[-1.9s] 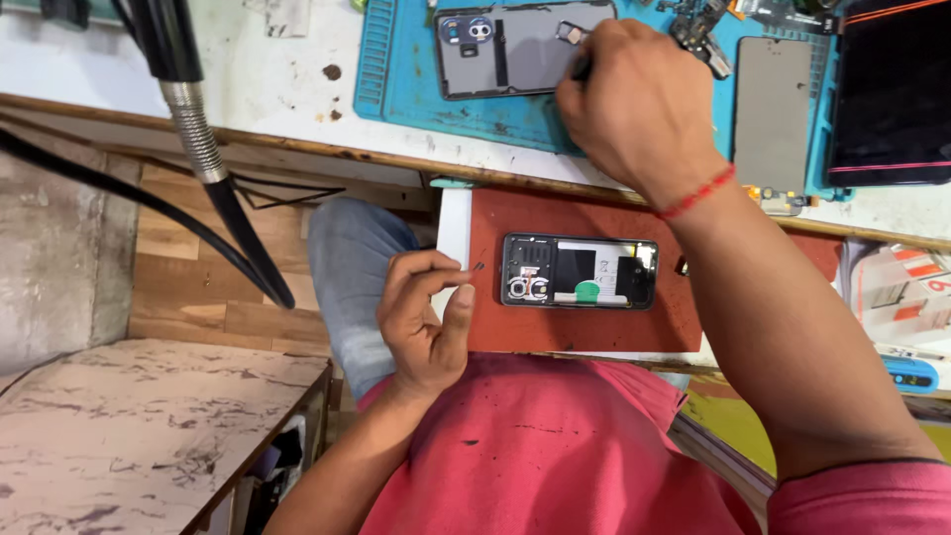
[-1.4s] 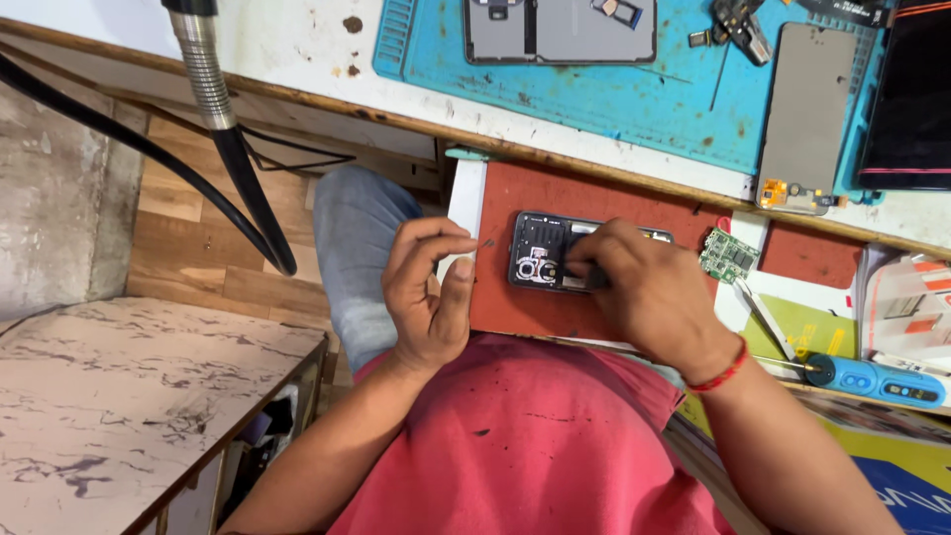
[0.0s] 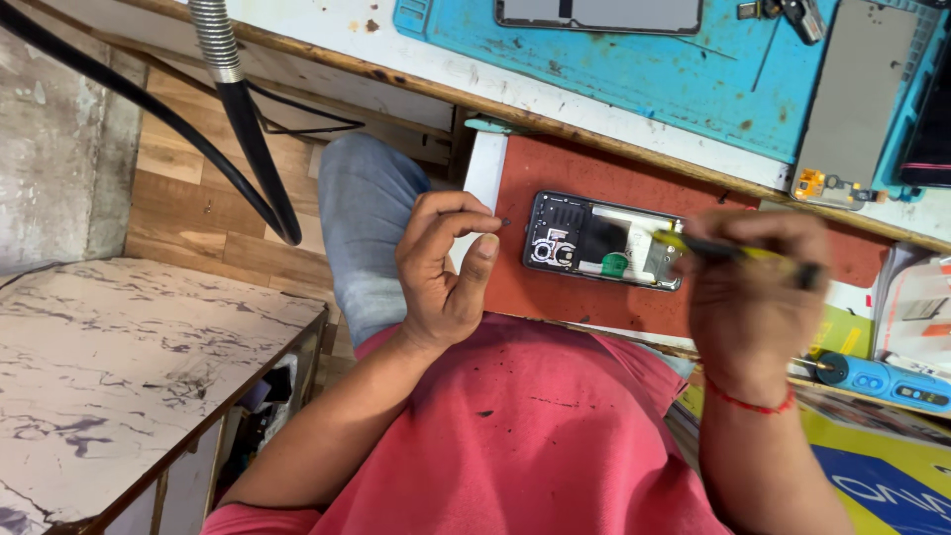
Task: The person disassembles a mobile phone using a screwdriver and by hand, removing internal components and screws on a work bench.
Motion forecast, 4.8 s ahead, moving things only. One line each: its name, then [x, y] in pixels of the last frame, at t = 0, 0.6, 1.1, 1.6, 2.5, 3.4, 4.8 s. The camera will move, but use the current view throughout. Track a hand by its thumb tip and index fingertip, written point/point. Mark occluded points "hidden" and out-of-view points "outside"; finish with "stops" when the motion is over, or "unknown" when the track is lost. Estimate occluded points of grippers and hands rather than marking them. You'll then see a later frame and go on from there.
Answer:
black and yellow screwdriver: [721, 250] [643, 257] [634, 257] [629, 261] [578, 246] [629, 196] hidden
right hand: [771, 249]/[748, 236] [618, 258]/[702, 270] [610, 258]/[692, 271] [599, 257]/[680, 272] [582, 270]/[599, 242] [603, 211]/[604, 170] [589, 179]/[606, 168]

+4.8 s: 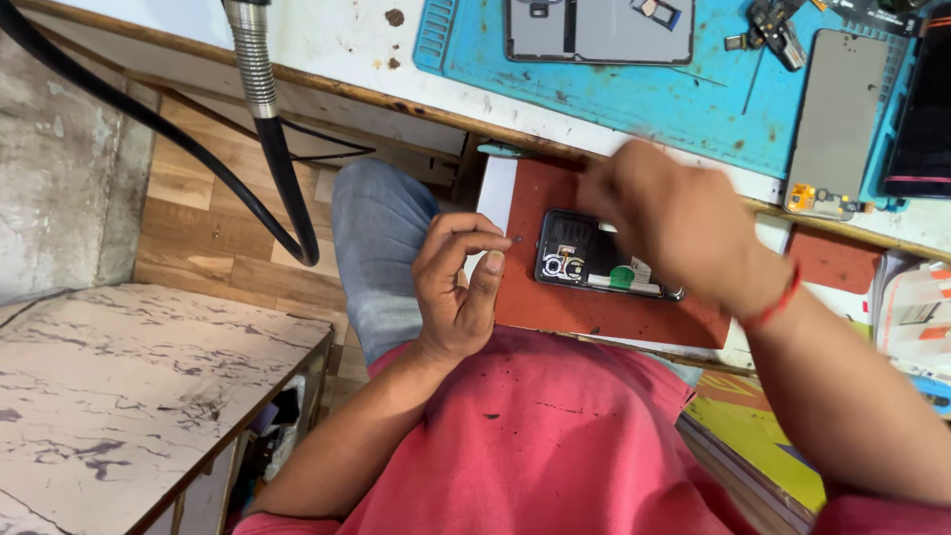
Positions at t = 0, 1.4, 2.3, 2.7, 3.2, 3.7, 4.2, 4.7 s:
black and yellow screwdriver: hidden hidden [675, 270] [639, 299] [629, 298] [656, 291] [659, 291] [667, 291]
left hand: [499, 253]/[504, 243] [500, 254]/[507, 246] [505, 251]/[506, 245] [504, 249]/[507, 244] [502, 249]/[506, 243] [546, 292]/[558, 252] [561, 287]/[556, 271] [561, 287]/[556, 280]
right hand: [591, 201]/[608, 191] [576, 315]/[558, 279] [664, 268]/[735, 263] [617, 296]/[691, 310] [611, 296]/[680, 309] [645, 284]/[723, 298] [648, 286]/[725, 297] [663, 282]/[736, 297]

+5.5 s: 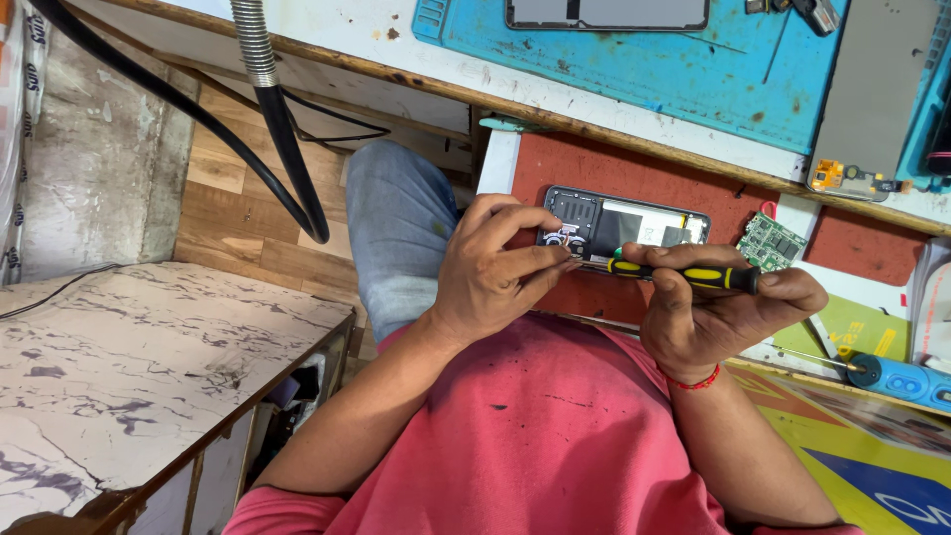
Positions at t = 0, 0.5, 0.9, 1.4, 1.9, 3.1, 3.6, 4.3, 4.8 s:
black and yellow screwdriver: [672, 273] [671, 263] [665, 268] [640, 275] [641, 260] [576, 246] [581, 267] [576, 294] [590, 290]
left hand: [565, 266]/[563, 254] [569, 270]/[561, 253] [537, 257]/[551, 241] [506, 231]/[519, 217] [470, 222]/[487, 200] [403, 238]/[441, 177] [412, 235]/[450, 178] [418, 232]/[457, 185] [498, 236]/[498, 224]
right hand: [662, 265]/[743, 281] [656, 259]/[749, 266] [647, 263]/[735, 276] [615, 277]/[695, 288] [626, 263]/[693, 238] [566, 253]/[563, 232] [576, 272]/[564, 254] [554, 270]/[552, 256] [567, 267]/[572, 255]

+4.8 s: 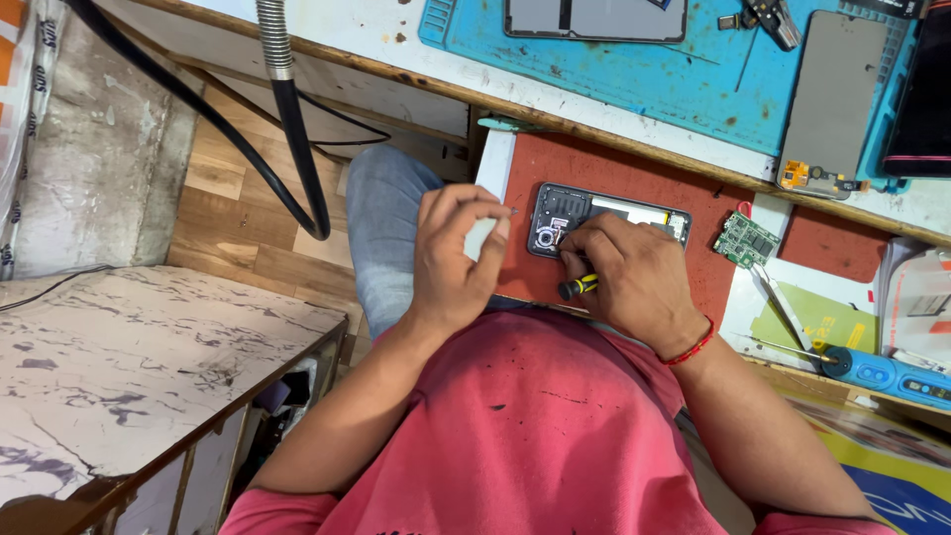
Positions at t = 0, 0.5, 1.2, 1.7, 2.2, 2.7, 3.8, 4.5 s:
black and yellow screwdriver: [588, 282] [583, 285] [578, 290] [701, 290] [665, 232] [633, 257] [622, 257] [577, 258]
left hand: [502, 228]/[502, 218] [529, 262]/[528, 236] [529, 259]/[528, 238] [531, 257]/[526, 241] stops
right hand: [566, 260]/[571, 248] [562, 281]/[558, 247] [560, 296]/[552, 248] [657, 273]/[661, 242] [641, 239]/[727, 195] [592, 258]/[672, 260] [587, 258]/[661, 259] [561, 278]/[600, 274]

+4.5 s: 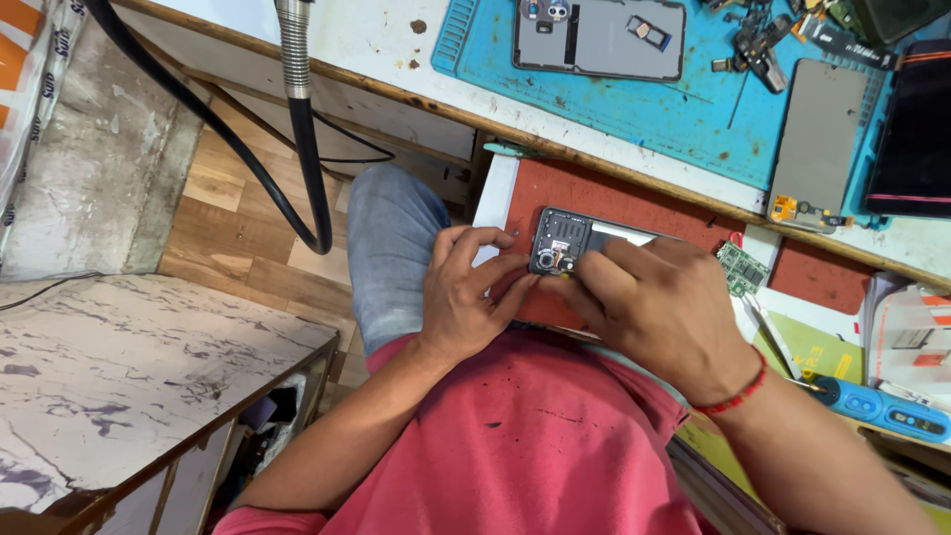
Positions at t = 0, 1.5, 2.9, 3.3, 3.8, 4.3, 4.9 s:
right hand: [561, 292]/[599, 289] [581, 299]/[570, 265] [574, 16]/[573, 13] [572, 28]/[564, 26] [613, 17]/[628, 18] [581, 268]/[584, 258] [533, 282]/[535, 267]

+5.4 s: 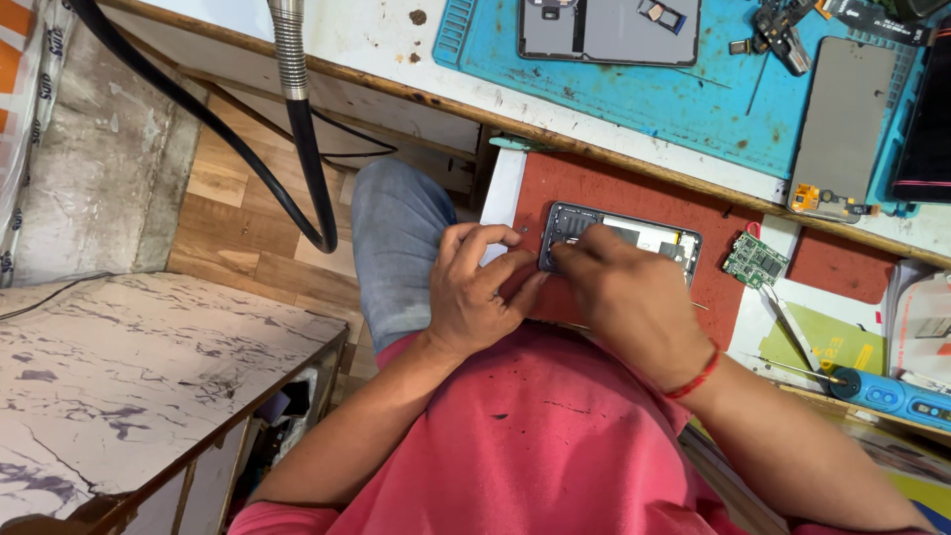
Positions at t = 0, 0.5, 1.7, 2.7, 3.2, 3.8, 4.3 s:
black and yellow screwdriver: hidden [671, 336] hidden hidden hidden [634, 322] [672, 257]
right hand: [572, 272]/[558, 248] [673, 275]/[667, 264] [564, 244]/[578, 241] [548, 258]/[560, 253] [560, 264]/[549, 252] [644, 312]/[657, 292] [650, 267]/[741, 236]

